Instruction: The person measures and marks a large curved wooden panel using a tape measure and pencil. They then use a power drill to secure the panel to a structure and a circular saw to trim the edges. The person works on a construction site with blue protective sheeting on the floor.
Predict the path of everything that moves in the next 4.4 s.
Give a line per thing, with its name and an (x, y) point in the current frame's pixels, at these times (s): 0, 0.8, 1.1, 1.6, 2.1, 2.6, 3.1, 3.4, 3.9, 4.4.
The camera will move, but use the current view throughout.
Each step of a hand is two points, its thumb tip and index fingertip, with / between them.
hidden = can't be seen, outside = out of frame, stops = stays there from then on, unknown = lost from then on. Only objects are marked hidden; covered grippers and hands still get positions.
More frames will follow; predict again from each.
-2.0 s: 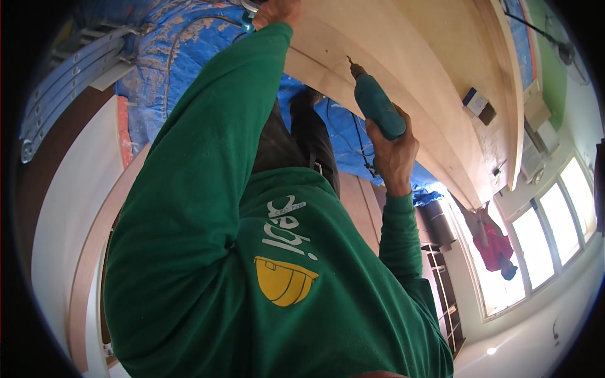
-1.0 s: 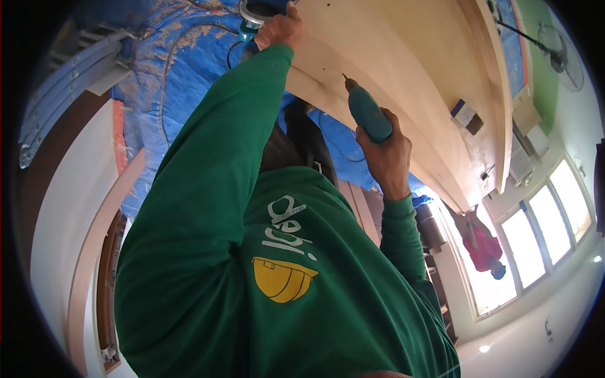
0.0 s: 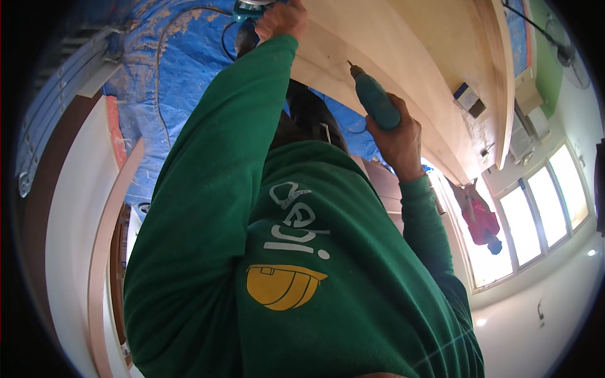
teal corded power drill: (375, 100) (370, 118) (403, 227) (429, 205) (440, 176) (441, 174) (442, 176) stops
left hand: outside/(285, 19) outside/(277, 13) outside (398, 111)/(412, 86) (398, 110)/(410, 86) unknown
right hand: (370, 118)/(387, 96) (362, 140)/(383, 123) (394, 234)/(401, 230) (426, 208)/(427, 205) (437, 181)/(437, 176) (440, 179)/(440, 176) (441, 181)/(441, 177) (442, 181)/(441, 176) stops

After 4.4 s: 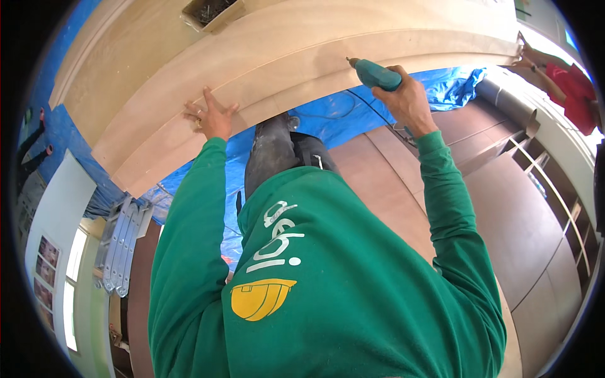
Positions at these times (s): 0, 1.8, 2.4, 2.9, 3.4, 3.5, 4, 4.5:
teal corded power drill: (376, 76) (514, 165) (531, 151) (533, 124) (530, 99) (530, 91) (530, 70) (529, 68)
left hand: (236, 106)/(204, 88) (303, 128)/(282, 103) (405, 97)/(398, 72) (474, 46)/(473, 24) (475, 46)/(477, 24) stops
right hand: (377, 90)/(387, 76) (509, 171)/(510, 168) (528, 157)/(531, 155) (532, 129)/(533, 127) (530, 104)/(530, 100) (530, 97)/(530, 92) (530, 76)/(530, 71) (530, 74)/(530, 69)

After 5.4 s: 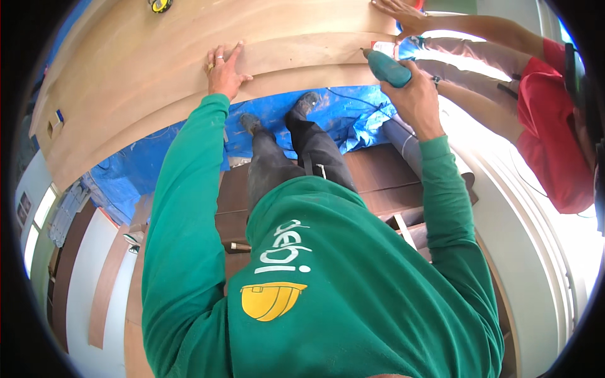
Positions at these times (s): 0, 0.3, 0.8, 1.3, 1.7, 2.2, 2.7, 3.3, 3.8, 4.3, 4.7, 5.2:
teal corded power drill: (388, 68) (387, 66) (359, 139) (234, 167) (136, 236) (128, 233) (142, 175) (144, 119) (146, 82) (148, 82) hidden hidden
left hand: (248, 76)/(242, 42) (252, 75)/(246, 42) (266, 74)/(259, 40) (198, 144)/(205, 141) (129, 239)/(131, 225) (118, 239)/(121, 229) (131, 176)/(140, 169) (135, 119)/(142, 113) (139, 83)/(148, 81) (137, 75)/(142, 81) (138, 85)/(139, 86) (181, 182)/(189, 184)
right hand: (386, 82)/(401, 62) (387, 81)/(401, 62) (358, 157)/(374, 140) (239, 184)/(239, 156) (158, 242)/(143, 235) (129, 187)/(123, 176) (105, 148)/(98, 131) (98, 130)/(90, 118) (101, 134)/(91, 125) (103, 134)/(91, 128) (101, 133)/(92, 121) (107, 122)/(96, 117)

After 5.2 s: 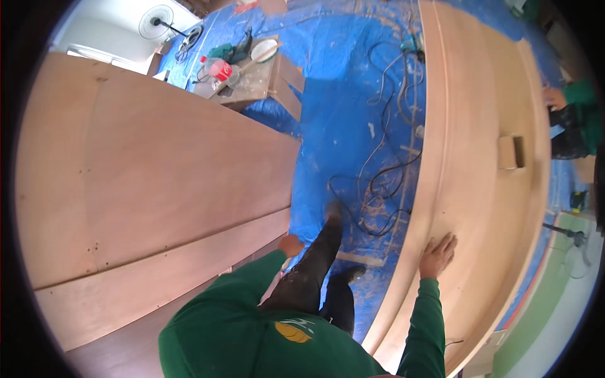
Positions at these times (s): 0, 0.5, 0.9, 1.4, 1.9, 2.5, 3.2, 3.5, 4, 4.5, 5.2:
teal and silver circular saw: (413, 45) (413, 45) (413, 45) (413, 45) (413, 45) (413, 45) (421, 47) (420, 55) (383, 11) (365, 8) (326, 233)
left hand: (307, 243)/(299, 238) (86, 354)/(79, 297) unknown
right hand: (434, 243)/(452, 234) (403, 256)/(418, 251) (377, 274)/(385, 275) (392, 181)/(399, 182) (402, 108)/(406, 118) (375, 88)/(378, 96) (409, 44)/(417, 46) (412, 49)/(417, 52) (387, 5)/(389, 12) outside/(363, 3) (294, 199)/(289, 191)

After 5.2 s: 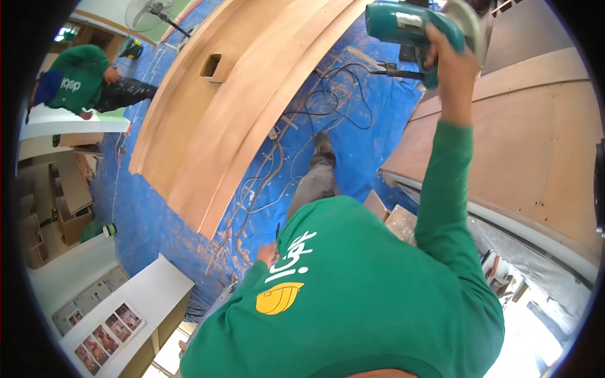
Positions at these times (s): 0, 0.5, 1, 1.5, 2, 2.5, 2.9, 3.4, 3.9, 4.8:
teal and silver circular saw: (425, 30) (411, 37) outside outside outside outside outside outside stops
left hand: (272, 240)/(276, 248) (295, 174)/(296, 179) outside unknown
right hand: (436, 42)/(435, 54) (420, 34)/(421, 42) outside outside outside outside outside outside outside outside

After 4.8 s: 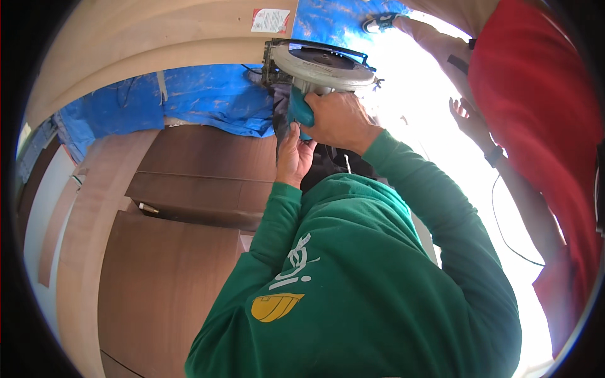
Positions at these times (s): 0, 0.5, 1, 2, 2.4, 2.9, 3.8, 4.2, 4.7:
teal and silver circular saw: (313, 78) (314, 79) (311, 81) (306, 80) (305, 78) (286, 76) (244, 68) (226, 68) (208, 71)
left hand: (293, 125)/(301, 115) (293, 127)/(301, 120) (292, 125)/(301, 117) (289, 109)/(299, 111) (292, 104)/(303, 104) (272, 98)/(283, 109) (239, 91)/(260, 90) (221, 89)/(245, 87) (217, 97)/(227, 91)
right hand: (305, 126)/(316, 110) (306, 126)/(318, 112) (304, 125)/(317, 111) (303, 106)/(314, 93) (305, 102)/(316, 92) (280, 97)/(293, 84) (237, 88)/(250, 73) (215, 86)/(226, 70) (203, 84)/(215, 69)

